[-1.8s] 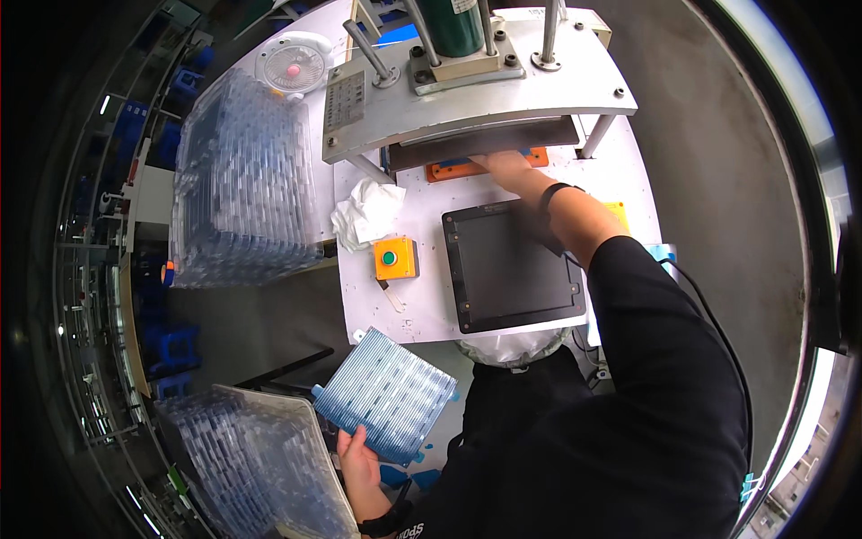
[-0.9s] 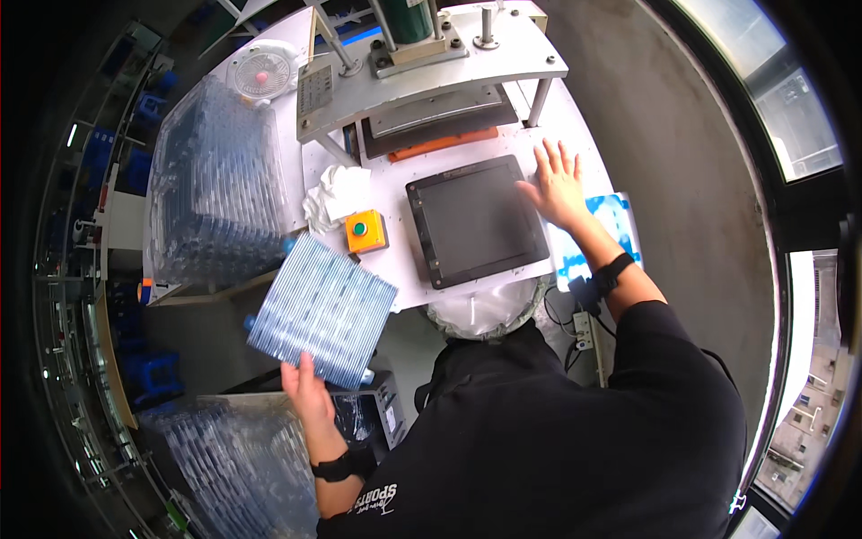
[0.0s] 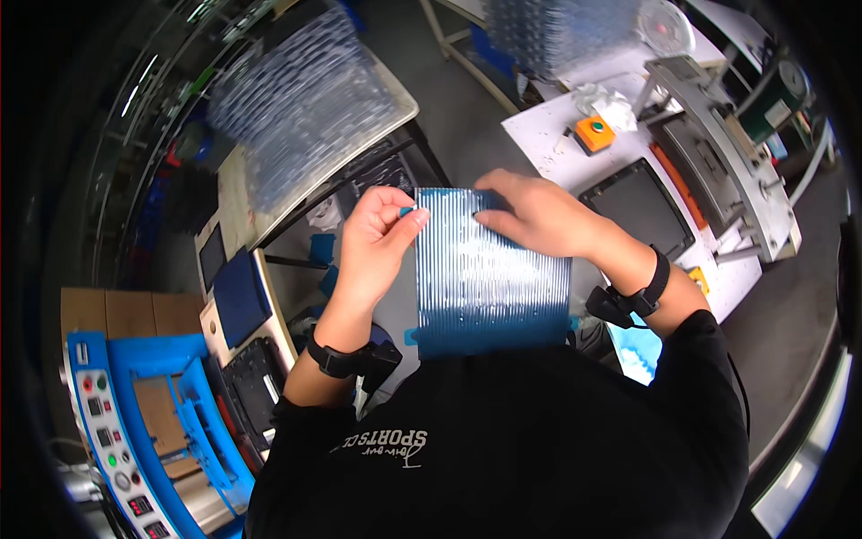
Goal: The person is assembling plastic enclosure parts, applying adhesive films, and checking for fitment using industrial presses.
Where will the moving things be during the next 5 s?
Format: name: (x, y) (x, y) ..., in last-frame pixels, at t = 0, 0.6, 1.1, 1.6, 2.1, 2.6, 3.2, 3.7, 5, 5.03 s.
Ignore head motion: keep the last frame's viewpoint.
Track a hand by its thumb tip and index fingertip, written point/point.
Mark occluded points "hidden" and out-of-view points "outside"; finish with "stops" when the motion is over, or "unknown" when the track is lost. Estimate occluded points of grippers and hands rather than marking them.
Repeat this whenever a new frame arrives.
ribbed adhesive sheet: (492, 274) (308, 350) (252, 384) (233, 355) (226, 369) (226, 395) (243, 412) (185, 396) (230, 401) (232, 403)
blue backing film with tabs: (492, 274) (308, 350) (252, 384) (233, 355) (226, 369) (230, 393) (242, 410) (184, 379) (237, 222) (249, 213)
left hand: (421, 214)/(411, 201) (260, 338)/(258, 350) (238, 392)/(231, 403) (228, 381)/(213, 374) (229, 390)/(210, 383) (238, 416)/(227, 406) (242, 429)/(239, 429) (198, 440)/(193, 438) (198, 396)/(203, 366) (200, 401)/(205, 371)
right hand: (485, 214)/(488, 194) (271, 329)/(261, 310) (232, 386)/(225, 386) (222, 369)/(215, 366) (219, 370)/(213, 370) (207, 375)/(203, 378) (229, 367)/(226, 373) (184, 387)/(181, 392) (231, 202)/(234, 205) (239, 192)/(242, 194)

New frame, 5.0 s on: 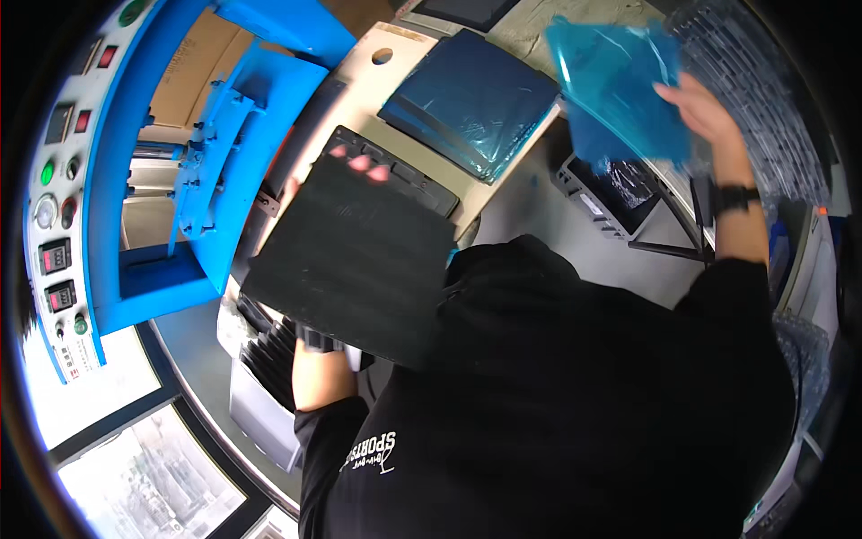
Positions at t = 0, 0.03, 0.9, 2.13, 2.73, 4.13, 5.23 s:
ribbed adhesive sheet: (350, 259) (346, 253) hidden (347, 215) (355, 222) stops
blue backing film with tabs: (620, 92) (636, 110) hidden hidden hidden hidden hidden
black ribbed cover sheet: (469, 105) (469, 105) (469, 105) (469, 105) (469, 105) (469, 105) (468, 60)
blue protective film: (469, 105) (469, 105) (469, 105) (469, 105) (469, 105) (469, 105) (468, 60)
right hand: (659, 92)/(640, 78) (674, 104)/(657, 89) (465, 207)/(464, 203) (398, 190)/(384, 170) (407, 198)/(395, 193) (503, 171)/(487, 143) (548, 39)/(559, 29)

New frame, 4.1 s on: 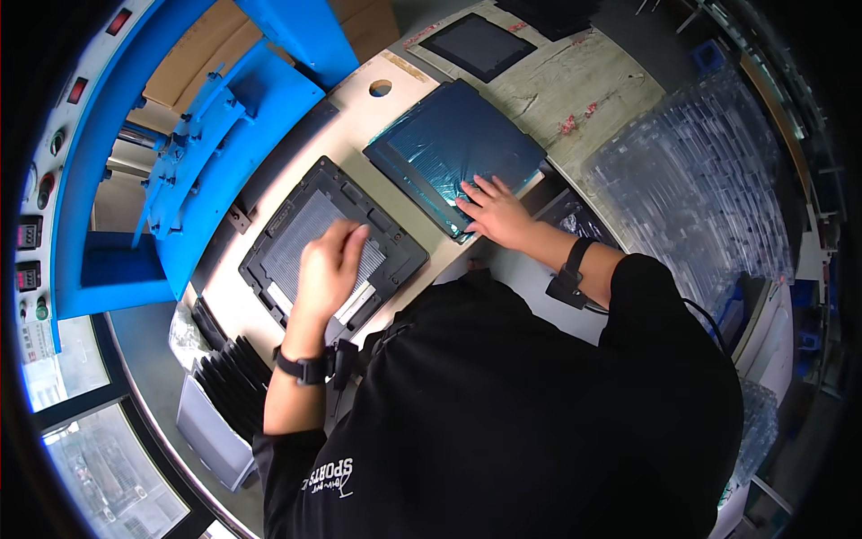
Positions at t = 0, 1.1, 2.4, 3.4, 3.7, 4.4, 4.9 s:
black ribbed cover sheet: (454, 155) (451, 133) (372, 112) (158, 175) (144, 215) (160, 267) (161, 330)
blue protective film: (454, 155) (451, 133) (372, 112) (474, 239) (476, 273) hidden hidden
left hand: (362, 231)/(358, 231) (404, 171)/(413, 152) (322, 208)/(322, 197) (111, 298)/(124, 246) (99, 317)/(104, 279) (124, 364)/(123, 336) (160, 381)/(160, 360)
right hand: (470, 229)/(459, 201) (543, 113)/(556, 102) outside (504, 246)/(507, 240) (508, 275)/(512, 271) (417, 300)/(418, 293) (396, 307)/(396, 299)

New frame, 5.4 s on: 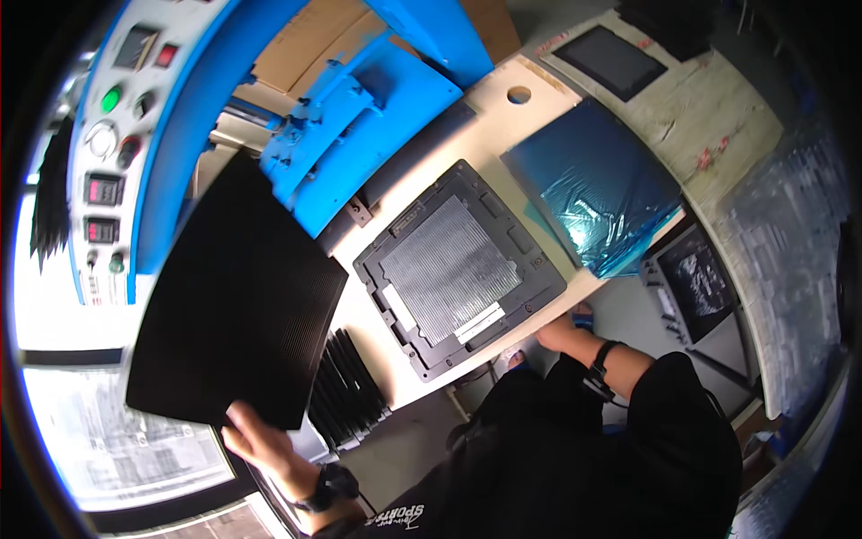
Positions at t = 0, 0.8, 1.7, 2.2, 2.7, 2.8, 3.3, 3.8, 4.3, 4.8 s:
black ribbed cover sheet: (236, 303) (447, 263) (449, 272) (450, 272) (460, 277) (458, 277) (455, 275) (425, 267) (356, 249) hidden
black plastic enclosure panel: hidden hidden hidden hidden hidden hidden hidden (423, 268) (354, 250) (283, 381)
left hand: (235, 391)/(234, 377) (442, 345)/(440, 296) (463, 350)/(443, 304) (473, 355)/(442, 304) (471, 313)/(437, 258) (470, 309)/(437, 257) (434, 296)/(423, 268) (361, 349)/(387, 333) (372, 265)/(390, 238) (269, 430)/(270, 414)
right hand: (535, 328)/(533, 312) (523, 283)/(480, 271) (519, 316)/(488, 277) (514, 319)/(487, 268) (464, 275)/(439, 229) (464, 275)/(439, 229) (443, 260)/(426, 222) (390, 238)/(385, 209) (413, 256)/(384, 252) (476, 239)/(461, 223)

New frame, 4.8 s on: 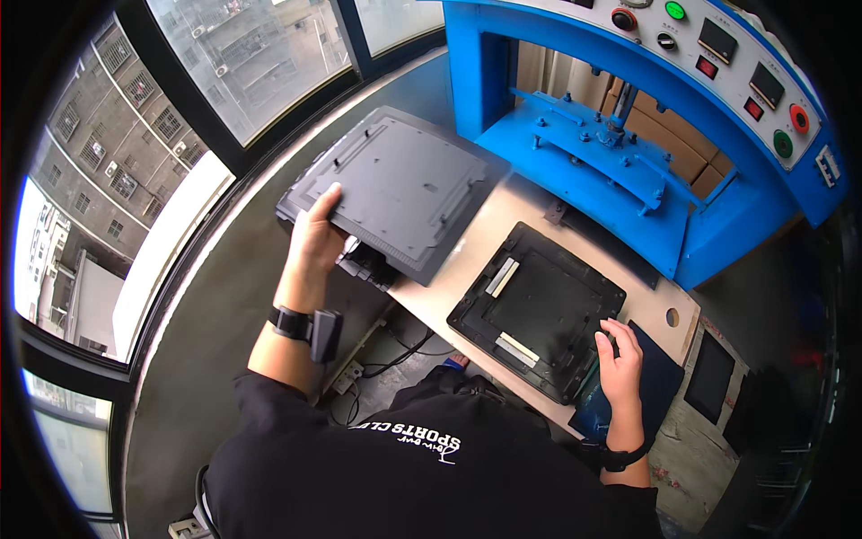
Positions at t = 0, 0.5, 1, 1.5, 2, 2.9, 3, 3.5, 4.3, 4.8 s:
black plastic enclosure panel: (401, 191) (347, 195) (366, 199) stops
blue protective film: (644, 384) (644, 384) (644, 384) (638, 404) (655, 426) (636, 407) (637, 406) (641, 405) (640, 399) (629, 389)
left hand: (339, 189)/(351, 182) (290, 193)/(296, 201) (419, 267)/(432, 258) (566, 421)/(590, 405) (592, 438)/(595, 429) (613, 435)/(619, 417) (617, 431)/(615, 420) (610, 410)/(614, 393) (574, 416)/(600, 405) (571, 423)/(594, 408)
right hand: (595, 337)/(602, 323) (529, 350)/(532, 343) (550, 396)/(565, 389) (619, 416)/(622, 413) (616, 445)/(617, 441) (614, 479)/(618, 482) (615, 474)/(617, 481) (629, 425)/(637, 435) (626, 407)/(632, 410) (668, 369)/(672, 370)

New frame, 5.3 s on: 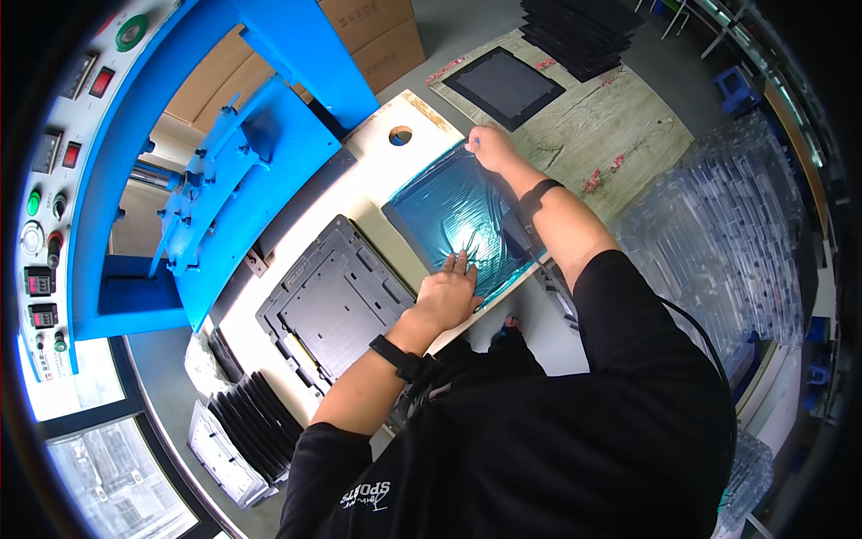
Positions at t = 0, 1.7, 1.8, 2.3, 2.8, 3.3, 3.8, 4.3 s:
blue protective film: (461, 226) (512, 280) (513, 297) (536, 320) hidden hidden hidden hidden
left hand: (478, 301)/(469, 267) (520, 271)/(528, 287) (526, 273)/(532, 290) (463, 330)/(454, 317) (307, 423)/(316, 421) (290, 460)/(299, 461) (261, 483)/(248, 489) (227, 449)/(230, 453)
right hand: (465, 145)/(472, 141) (524, 272)/(514, 265) (524, 273)/(509, 270) (539, 298)/(530, 314) (412, 308)/(413, 292) (390, 338)/(383, 321) (473, 354)/(465, 347) (375, 378)/(364, 364)

